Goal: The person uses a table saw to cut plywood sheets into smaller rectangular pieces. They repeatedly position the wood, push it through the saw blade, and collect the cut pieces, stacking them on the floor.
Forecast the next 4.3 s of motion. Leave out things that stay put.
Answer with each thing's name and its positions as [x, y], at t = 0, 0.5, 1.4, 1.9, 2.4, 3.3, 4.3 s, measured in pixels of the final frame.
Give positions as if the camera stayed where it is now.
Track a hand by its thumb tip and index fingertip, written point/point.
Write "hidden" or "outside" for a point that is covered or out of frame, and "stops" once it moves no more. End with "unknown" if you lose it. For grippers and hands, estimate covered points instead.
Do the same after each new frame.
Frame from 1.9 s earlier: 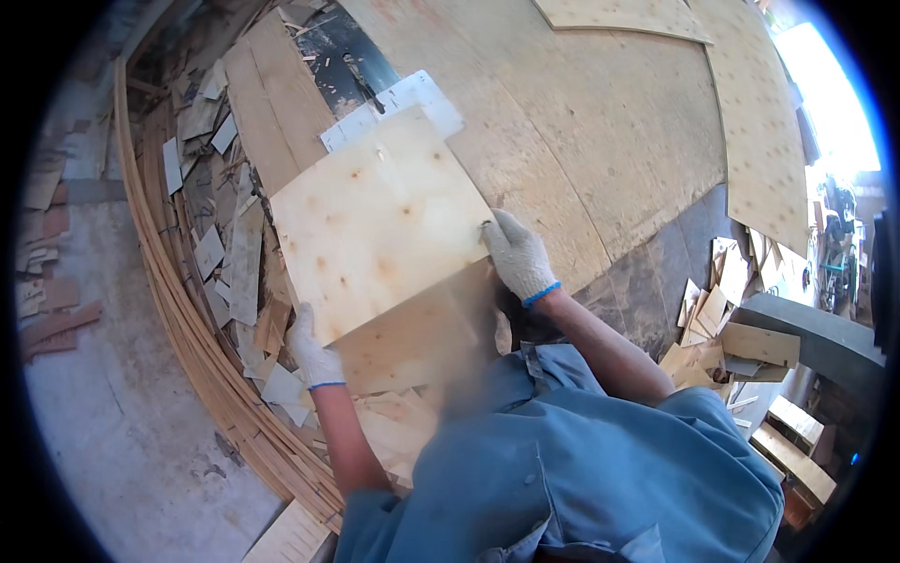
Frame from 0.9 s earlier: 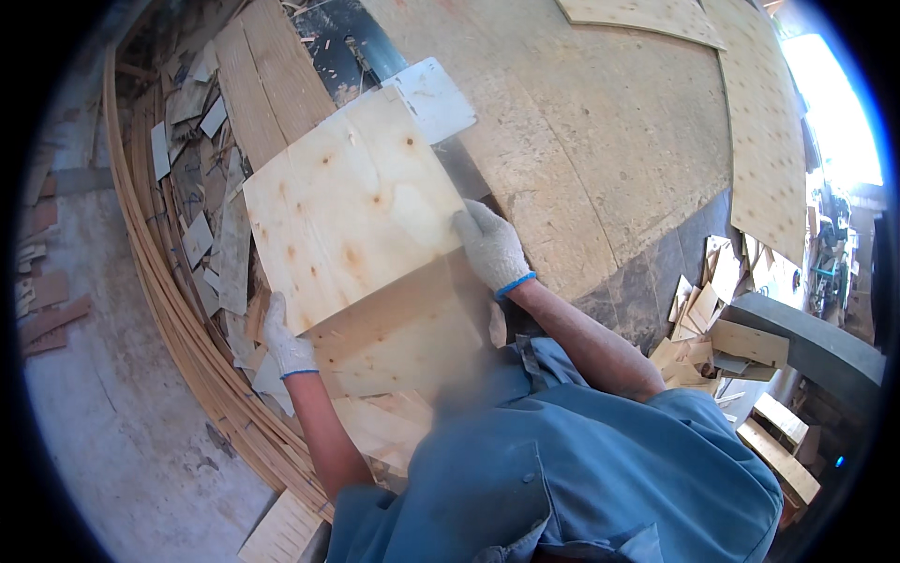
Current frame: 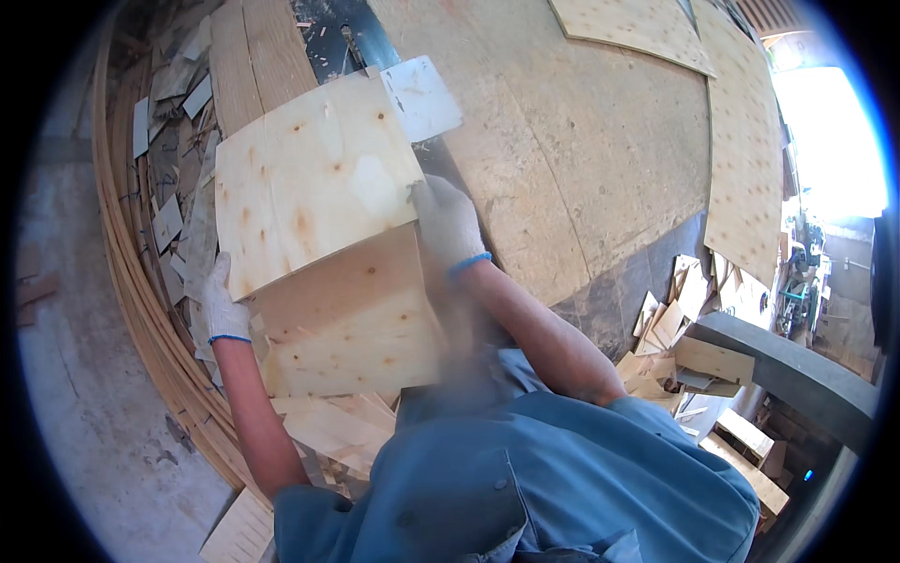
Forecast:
small square plywood panel: [318, 183] [341, 218] [598, 330] [705, 357] [692, 283] stops
small square plywood panel: [349, 318] [349, 318] [349, 318] [349, 318] [349, 318] [349, 318] [519, 252]
left hand: [222, 255]/[230, 248] [272, 309]/[275, 293] [539, 408]/[537, 400] [517, 351]/[508, 353] [426, 384]/[430, 388] [264, 376]/[269, 366] [397, 348]/[427, 318]
right hand: [419, 186]/[415, 197] [461, 218]/[451, 225] [607, 386]/[596, 375] [713, 381]/[701, 379] [594, 353]/[592, 351] [444, 349]/[446, 342] [569, 295]/[555, 300]

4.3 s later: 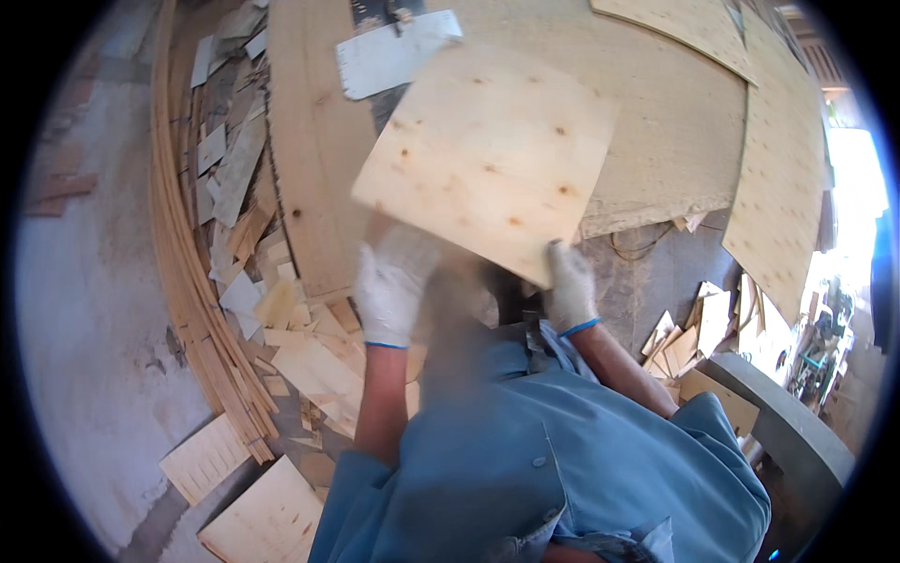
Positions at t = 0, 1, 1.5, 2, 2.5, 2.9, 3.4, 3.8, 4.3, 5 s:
small square plywood panel: [487, 159] [554, 156] [576, 154] [489, 114] [480, 103] [482, 97] [479, 89] [480, 81] [478, 82] [388, 145]
left hand: [362, 246]/[400, 228] [422, 194]/[434, 198] [470, 165]/[483, 172] [399, 183]/[413, 177] [413, 182]/[420, 174] [410, 171]/[424, 165] [401, 147]/[413, 146] [394, 132]/[409, 134] [390, 132]/[405, 133] [329, 230]/[348, 224]
right hand: [556, 246]/[542, 251] [588, 267]/[576, 264] [644, 207]/[630, 217] [585, 121]/[580, 135] [577, 104]/[574, 118] [579, 97]/[578, 113] [576, 90]/[575, 106] [574, 78]/[571, 96] [572, 81]/[569, 97] [520, 149]/[528, 149]

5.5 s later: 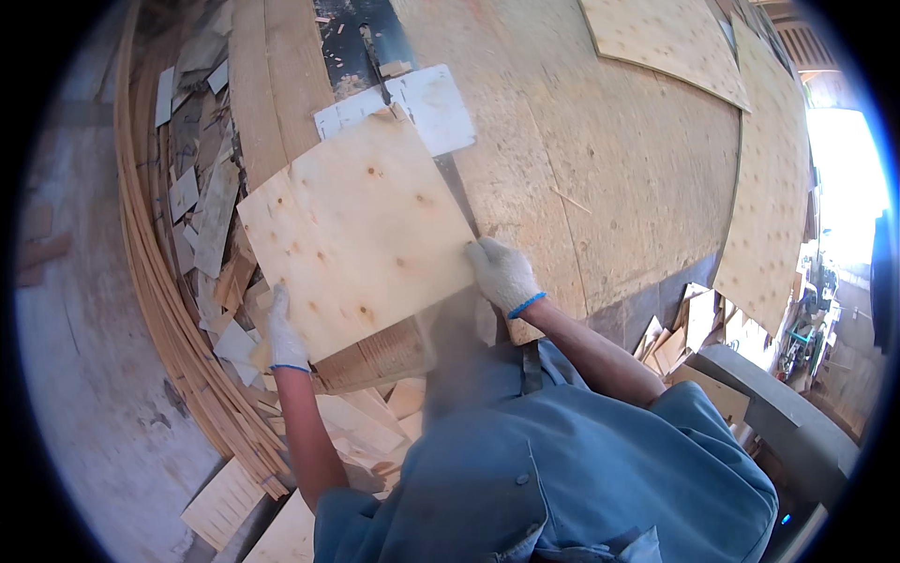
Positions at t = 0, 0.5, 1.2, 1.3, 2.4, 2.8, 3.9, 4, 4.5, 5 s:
small square plywood panel: [357, 232] [347, 211] [337, 198] [337, 197] [361, 227] [460, 259] [548, 303] [543, 301] [562, 324] [607, 352]
left hand: [279, 285]/[294, 275] [263, 258]/[277, 252] [255, 239]/[269, 234] [255, 238]/[269, 233] [285, 286]/[299, 274] [463, 377]/[461, 361] [468, 321]/[474, 311] [462, 315]/[471, 306] [481, 327]/[483, 318] [583, 357]/[571, 344]
right hand: [469, 254]/[475, 257] [454, 238]/[454, 243] [436, 222]/[444, 237] [436, 221]/[444, 237] [479, 241]/[474, 252] [535, 297]/[524, 311] [610, 334]/[599, 333] [608, 331]/[597, 330] [629, 342]/[612, 341] [623, 376]/[611, 374]

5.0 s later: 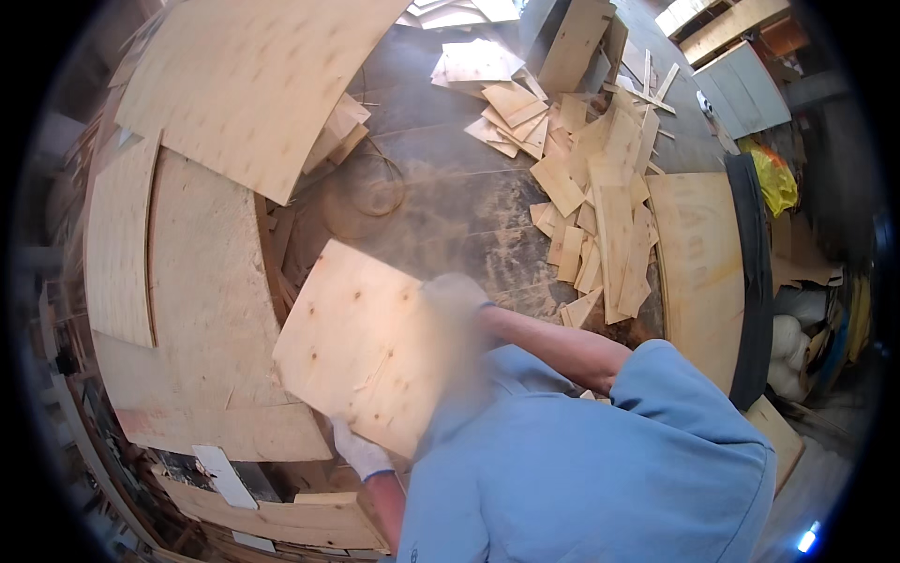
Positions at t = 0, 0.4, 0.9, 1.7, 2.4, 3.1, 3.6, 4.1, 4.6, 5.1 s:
small square plywood panel: [368, 346] [422, 293] [429, 277] [421, 276] [414, 296] [417, 300] [417, 303] [416, 305] [418, 306] [420, 287]
left hand: [335, 415]/[344, 400] [369, 349]/[379, 342] [383, 322]/[388, 317] [389, 324]/[384, 316] [383, 341]/[386, 333] [385, 346]/[390, 336] [385, 349]/[389, 340] stops
right hand: [426, 296]/[435, 297] [494, 272]/[494, 271] [505, 265]/[505, 267] [497, 256]/[497, 267] [491, 260]/[491, 270] [494, 262]/[494, 274] [491, 263]/[493, 272] [488, 265]/[490, 274] [488, 265]/[492, 272] [492, 277]/[496, 280]

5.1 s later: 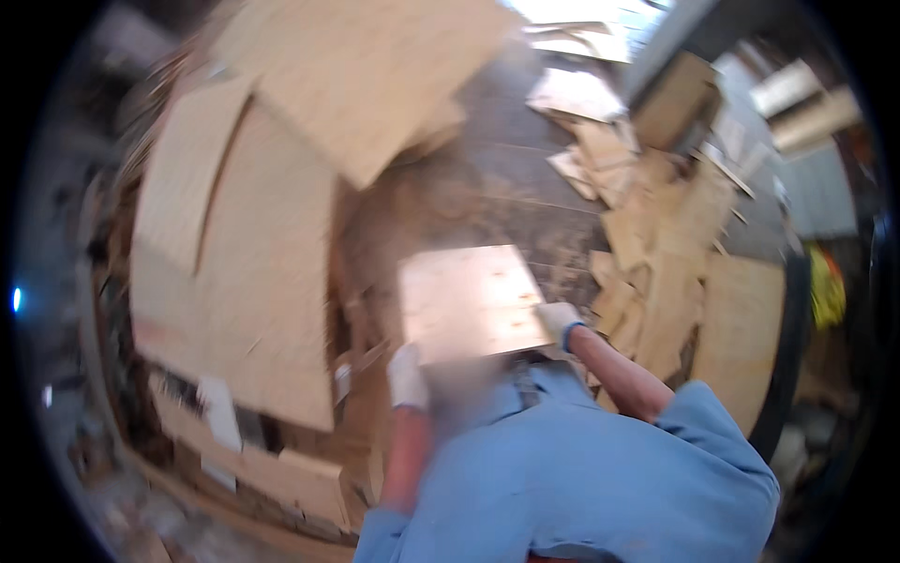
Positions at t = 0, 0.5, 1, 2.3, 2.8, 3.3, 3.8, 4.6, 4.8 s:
small square plywood panel: [468, 303] [458, 317] [481, 295] [580, 118] [549, 193] [545, 204] [583, 75] stops
left hand: [412, 347]/[421, 342] [400, 328]/[407, 324] [416, 282]/[424, 282] [464, 219]/[466, 229] [477, 214]/[478, 227] [475, 213]/[478, 225] [465, 212]/[467, 224] [371, 222]/[384, 217] [386, 213]/[389, 217]
right hand: [536, 312]/[539, 316] [533, 299]/[529, 309] [541, 245]/[538, 260] [608, 92]/[608, 94] [595, 129]/[595, 144] [589, 126]/[594, 139] [583, 95]/[584, 104] [537, 78]/[540, 89] [509, 99]/[512, 111]

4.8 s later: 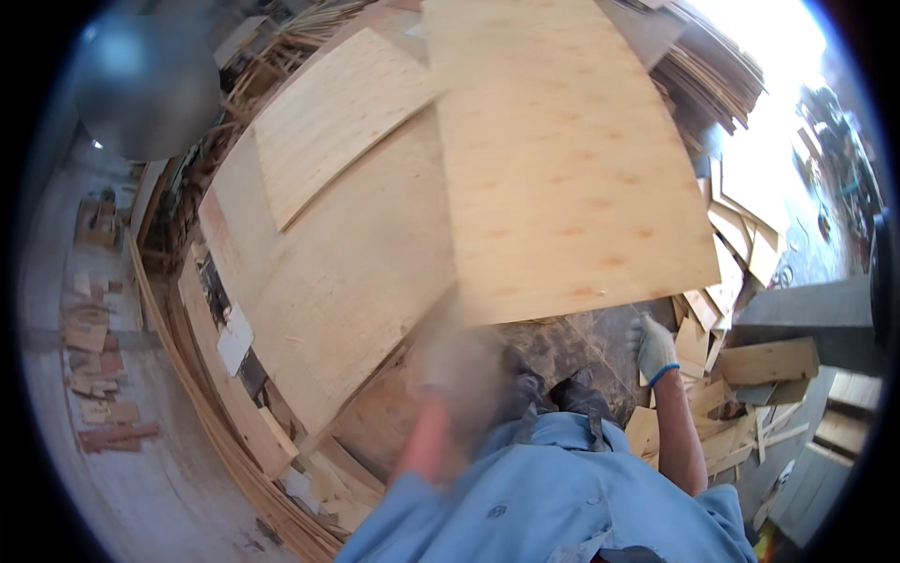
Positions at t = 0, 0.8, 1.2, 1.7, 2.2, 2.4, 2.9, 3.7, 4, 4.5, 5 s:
large knotty plywood sheet: [337, 120] [337, 120] [318, 132] [320, 159] [401, 271] [398, 305] [337, 387] [322, 449] [314, 446] [313, 443] [296, 429]
left hand: [466, 340]/[467, 339] [360, 309]/[345, 297] [366, 318]/[352, 306] [364, 309]/[349, 300] [348, 328]/[364, 315] [345, 356]/[357, 346] [328, 462]/[332, 452] [398, 527]/[403, 522] [362, 525]/[371, 513] [358, 527]/[365, 511] [329, 508]/[334, 495]
right hand: [638, 320]/[632, 330] [394, 165]/[393, 172] [357, 145]/[363, 148] [374, 154]/[375, 163] [580, 272]/[572, 266] [569, 295]/[560, 292] [484, 313]/[478, 323] [459, 453]/[467, 453] [446, 428]/[458, 429] [429, 410]/[443, 407] [408, 390]/[425, 390]

